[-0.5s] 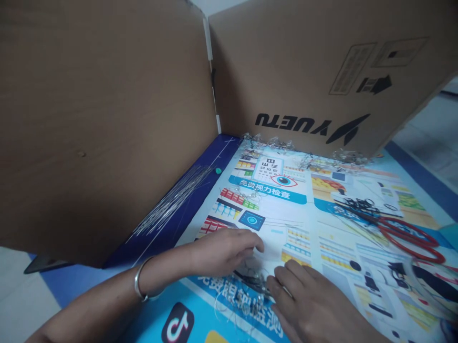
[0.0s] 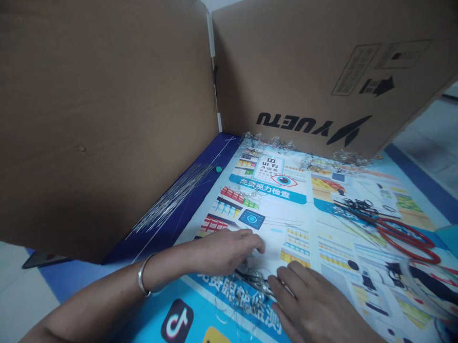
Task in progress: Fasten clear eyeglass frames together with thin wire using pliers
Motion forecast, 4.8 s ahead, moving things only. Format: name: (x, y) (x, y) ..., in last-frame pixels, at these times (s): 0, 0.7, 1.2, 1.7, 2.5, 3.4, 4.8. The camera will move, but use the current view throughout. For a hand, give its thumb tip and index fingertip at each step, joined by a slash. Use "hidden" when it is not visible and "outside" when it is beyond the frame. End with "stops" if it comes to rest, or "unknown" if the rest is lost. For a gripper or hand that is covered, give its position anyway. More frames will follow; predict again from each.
yellow-handled needle-nose pliers: (266, 287) (266, 287) (267, 289) (269, 287) (267, 279) stops
left hand: (243, 257)/(262, 257) (248, 257)/(258, 256) (249, 266)/(255, 269) (241, 263)/(249, 266) (245, 264)/(249, 269) (244, 263)/(250, 265) (247, 264)/(251, 269)
right hand: (279, 298)/(273, 293) (280, 299)/(270, 291) (279, 299)/(273, 296) (282, 298)/(271, 284) (292, 297)/(271, 280) (290, 297)/(270, 279) (293, 295)/(268, 276)

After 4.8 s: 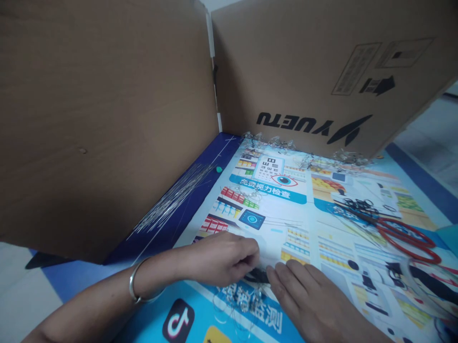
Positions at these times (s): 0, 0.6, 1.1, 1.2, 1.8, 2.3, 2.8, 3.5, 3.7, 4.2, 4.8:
clear frame and thin wire assembly: (244, 295) (245, 295) (245, 297) (244, 296) (239, 299) (238, 298) (238, 297) (240, 300) stops
left hand: (247, 264)/(251, 270) (243, 263)/(250, 267) (245, 264)/(250, 268) (245, 263)/(250, 267) (238, 259)/(246, 260) (238, 257)/(244, 256) (239, 259)/(244, 258) (241, 262)/(248, 264) (240, 263)/(247, 264) (241, 264)/(251, 267) (240, 264)/(250, 267)
right hand: (293, 295)/(268, 276) (287, 290)/(270, 275) (287, 292)/(268, 275) (287, 294)/(268, 275) (290, 299)/(268, 280) (288, 297)/(266, 279) (287, 295)/(265, 278) (289, 294)/(266, 278) (288, 297)/(267, 278) (275, 295)/(273, 293) (286, 289)/(270, 281)

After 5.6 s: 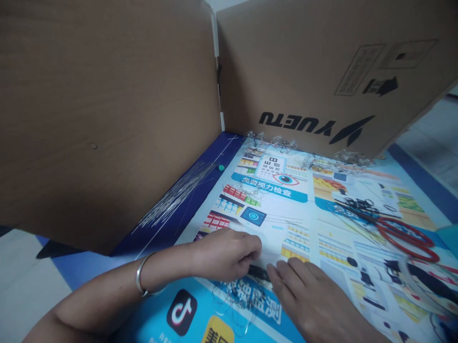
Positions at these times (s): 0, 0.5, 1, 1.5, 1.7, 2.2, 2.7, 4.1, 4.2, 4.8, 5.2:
left hand: (245, 259)/(253, 262) (245, 259)/(253, 262) (246, 259)/(253, 261) (244, 256)/(253, 259) (244, 258)/(252, 260) (243, 257)/(251, 261) (244, 258)/(252, 263) (243, 256)/(250, 260) (244, 257)/(250, 260) (245, 256)/(250, 256) (251, 255)/(249, 253)

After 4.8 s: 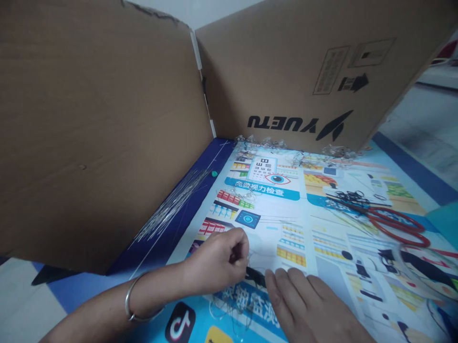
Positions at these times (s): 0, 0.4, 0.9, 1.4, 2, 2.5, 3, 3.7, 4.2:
yellow-handled needle-nose pliers: (263, 280) (262, 278) (263, 278) (264, 279) (290, 269) (300, 267) (309, 269) stops
right hand: (287, 300)/(267, 279) (288, 298)/(267, 276) (286, 296)/(268, 277) (287, 296)/(269, 279) (300, 279)/(287, 268) (303, 292)/(293, 270) (231, 336)/(231, 303) outside/(234, 302) outside/(235, 302)

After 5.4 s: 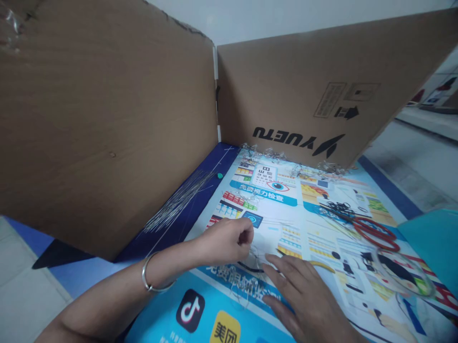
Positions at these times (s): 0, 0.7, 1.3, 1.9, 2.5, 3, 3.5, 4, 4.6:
clear frame and thin wire assembly: (247, 275) (255, 284) (254, 283) (253, 285) (249, 283) (250, 284) stops
left hand: (244, 245)/(248, 245) (248, 253)/(255, 256) (248, 255)/(257, 258) (250, 255)/(258, 258) (248, 252)/(255, 257) (244, 254)/(254, 261) (241, 252)/(247, 258) (241, 255)/(244, 266) (240, 253)/(243, 261)
right hand: (268, 294)/(263, 269) (277, 283)/(270, 261) (276, 281)/(265, 271) (269, 280)/(260, 271) (264, 272)/(263, 277) stops

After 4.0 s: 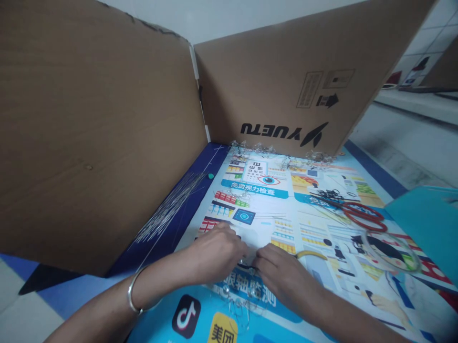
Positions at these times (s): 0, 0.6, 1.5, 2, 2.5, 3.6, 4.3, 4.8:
yellow-handled needle-nose pliers: (298, 255) (298, 255) (298, 255) (298, 255) (298, 255) (292, 258) (270, 256) (271, 258)
left hand: (232, 254)/(235, 265) (231, 253)/(235, 260) (238, 257)/(239, 262) (237, 256)/(238, 262) (226, 252)/(238, 258) (226, 245)/(233, 250) (229, 246)/(236, 250) (229, 247)/(239, 254)
right hand: (258, 266)/(256, 274) (258, 267)/(255, 274) (258, 267)/(257, 275) (259, 267)/(258, 277) (258, 269)/(253, 274) (305, 267)/(292, 253) (269, 264)/(268, 258) (271, 265)/(272, 264)

